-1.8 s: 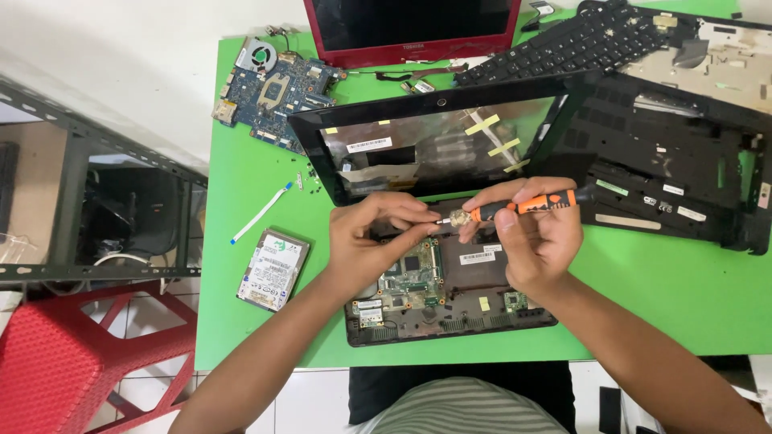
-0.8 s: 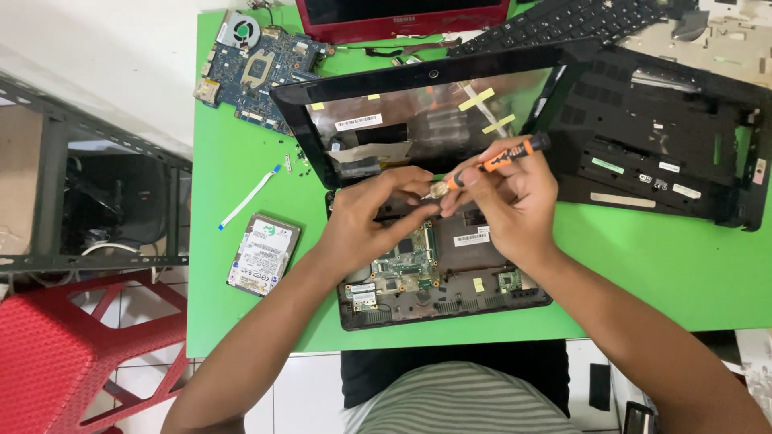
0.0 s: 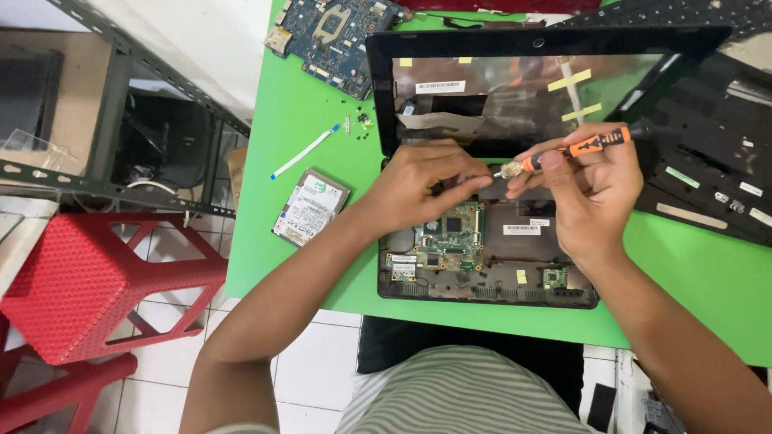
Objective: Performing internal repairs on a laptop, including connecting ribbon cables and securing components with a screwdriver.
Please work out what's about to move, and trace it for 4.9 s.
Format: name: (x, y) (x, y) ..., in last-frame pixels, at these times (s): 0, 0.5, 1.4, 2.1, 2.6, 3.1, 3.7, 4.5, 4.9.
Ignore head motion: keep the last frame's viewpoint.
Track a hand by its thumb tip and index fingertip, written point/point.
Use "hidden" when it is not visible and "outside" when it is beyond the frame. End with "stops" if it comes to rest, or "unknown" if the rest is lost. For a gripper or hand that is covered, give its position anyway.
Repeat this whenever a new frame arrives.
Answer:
orange and black screwdriver: (569, 151) (560, 151) (556, 150) (551, 153) (527, 169) (538, 168) (663, 189) (638, 237) (634, 240)
left hand: (488, 186)/(490, 180) (488, 187)/(485, 187) (402, 289)/(407, 252) (424, 260)/(428, 230) (463, 219)/(464, 198) (465, 215)/(463, 198) (530, 229)/(530, 221) (567, 255)/(583, 230) (568, 255)/(575, 231)
right hand: (549, 151)/(567, 146) (543, 151)/(558, 146) (544, 150)/(553, 148) (537, 153)/(546, 146) (505, 176)/(519, 165) (515, 174)/(527, 164) (642, 192)/(650, 186) (605, 240)/(625, 232) (602, 242)/(623, 235)

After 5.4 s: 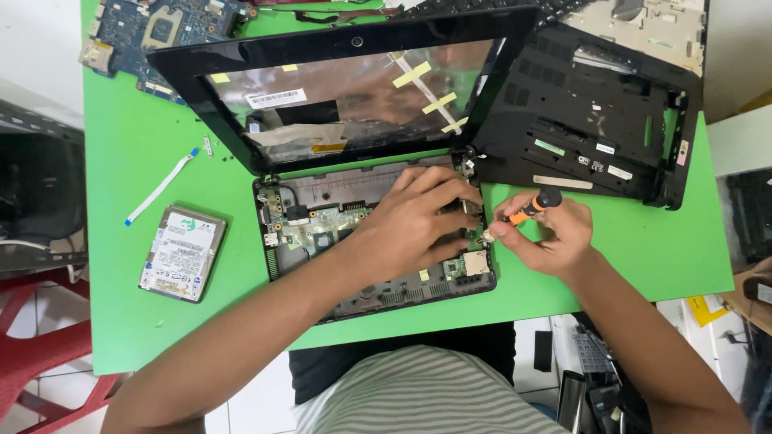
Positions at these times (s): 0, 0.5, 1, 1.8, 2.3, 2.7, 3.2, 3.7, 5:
orange and black screwdriver: (523, 215) (521, 226) (525, 223) (522, 226) (518, 233) (519, 242) (514, 235) (522, 237) (559, 238)
left hand: (470, 243)/(466, 228) (481, 248)/(491, 234) (479, 247)/(493, 229) (478, 249)/(499, 216) (476, 248)/(492, 222) (476, 249)/(489, 226) (489, 267)/(497, 239) (496, 258)/(497, 240) (491, 251)/(497, 236)
right hand: (498, 223)/(511, 210) (495, 231)/(512, 221) (503, 230)/(518, 218) (494, 232)/(511, 216) (497, 240)/(499, 226) (512, 245)/(520, 209) (507, 233)/(518, 204) (527, 235)/(528, 212) (595, 229)/(601, 208)

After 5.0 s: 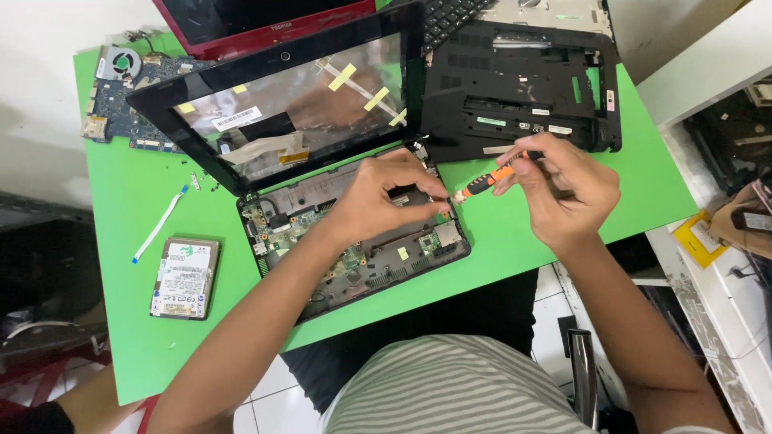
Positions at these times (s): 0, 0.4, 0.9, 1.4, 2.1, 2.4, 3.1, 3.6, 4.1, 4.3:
orange and black screwdriver: (495, 177) (514, 158) (518, 166) (510, 172) (507, 171) (505, 175) (514, 172) (481, 190) stops
left hand: (447, 208)/(447, 192) (435, 187)/(437, 171) (430, 181)/(427, 163) (420, 175)/(419, 156) (421, 175)/(419, 155) (420, 176)/(419, 156) (438, 179)/(439, 157) (444, 208)/(448, 204) (444, 213)/(444, 208) (447, 214)/(445, 210)
right hand: (520, 161)/(520, 143) (559, 138)/(562, 120) (574, 162)/(580, 145) (567, 173)/(576, 159) (562, 171)/(572, 160) (551, 181)/(565, 170) (564, 157)/(568, 142) (495, 174)/(493, 164) stops

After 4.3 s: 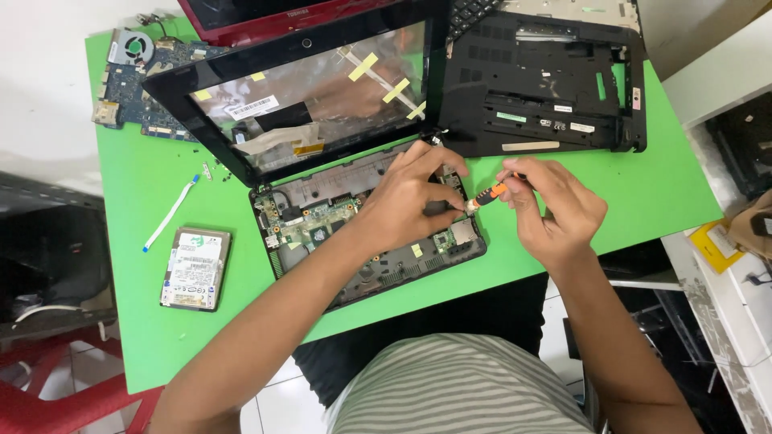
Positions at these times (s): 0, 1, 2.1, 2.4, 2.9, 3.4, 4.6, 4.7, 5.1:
orange and black screwdriver: (496, 192) (485, 188) (479, 185) (478, 187) (484, 187) (488, 187) (477, 187) (481, 181) (480, 181)
left hand: (462, 213)/(460, 209) (459, 213)/(456, 208) (470, 210)/(476, 191) (472, 211)/(472, 194) (474, 207)/(481, 192) (482, 215)/(488, 190) (475, 206)/(476, 187) (472, 200)/(482, 187) (472, 206)/(473, 179)
right hand: (511, 176)/(509, 165) (499, 177)/(490, 160) (483, 176)/(469, 149) (476, 181)/(467, 160) (484, 180)/(476, 149) (489, 177)/(490, 156) (486, 177)/(478, 156) (486, 177)/(488, 147) (487, 178)/(489, 147)

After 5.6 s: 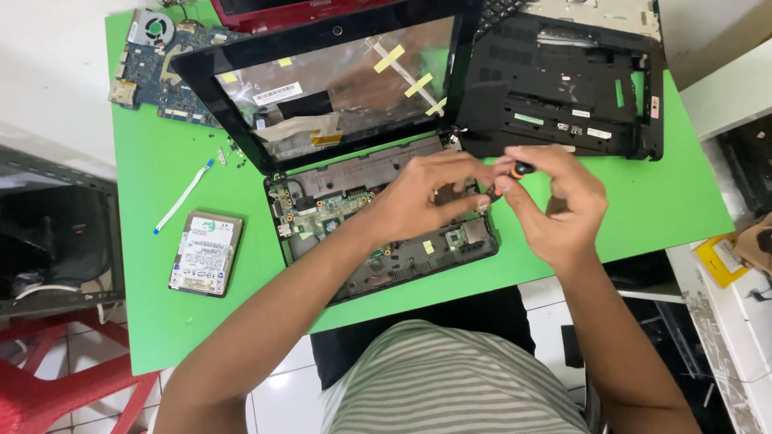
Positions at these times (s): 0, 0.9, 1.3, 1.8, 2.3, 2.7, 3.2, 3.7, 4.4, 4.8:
left hand: (489, 201)/(501, 183) (488, 201)/(499, 189) (491, 213)/(497, 189) (491, 205)/(494, 186) (489, 211)/(489, 189) (486, 208)/(479, 188) (492, 206)/(494, 189) (490, 205)/(492, 186) (490, 207)/(489, 182) (494, 212)/(494, 193)
right hand: (495, 179)/(511, 151) (523, 167)/(536, 132) (512, 174)/(526, 143) (514, 172)/(520, 138) (525, 174)/(520, 137) (496, 180)/(505, 135) (500, 175)/(512, 146) (509, 173)/(507, 147) (512, 179)/(533, 135) (496, 189)/(506, 171)

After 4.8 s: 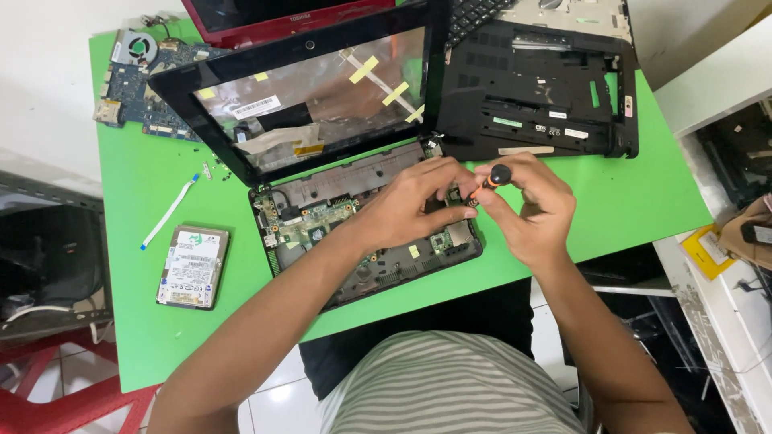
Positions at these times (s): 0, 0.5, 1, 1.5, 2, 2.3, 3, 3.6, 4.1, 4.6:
orange and black screwdriver: (486, 187) (487, 186) (481, 182) (479, 179) (482, 180) (477, 187) (482, 180) (539, 166) (536, 168) (527, 169)
left hand: (475, 211)/(474, 193) (473, 218)/(470, 192) (468, 208)/(472, 185) (470, 203)/(471, 188) (466, 207)/(468, 187) (471, 212)/(470, 189) (467, 202)/(477, 190) (459, 230)/(453, 218) (446, 243)/(429, 248) (131, 122)/(144, 138)
right hand: (476, 188)/(485, 171) (476, 191)/(488, 174) (472, 192)/(484, 176) (475, 187)/(483, 177) (483, 190)/(483, 175) (466, 195)/(471, 182) (479, 186)/(477, 177) (546, 165)/(550, 161) (549, 159)/(557, 160) (546, 152)/(541, 152)

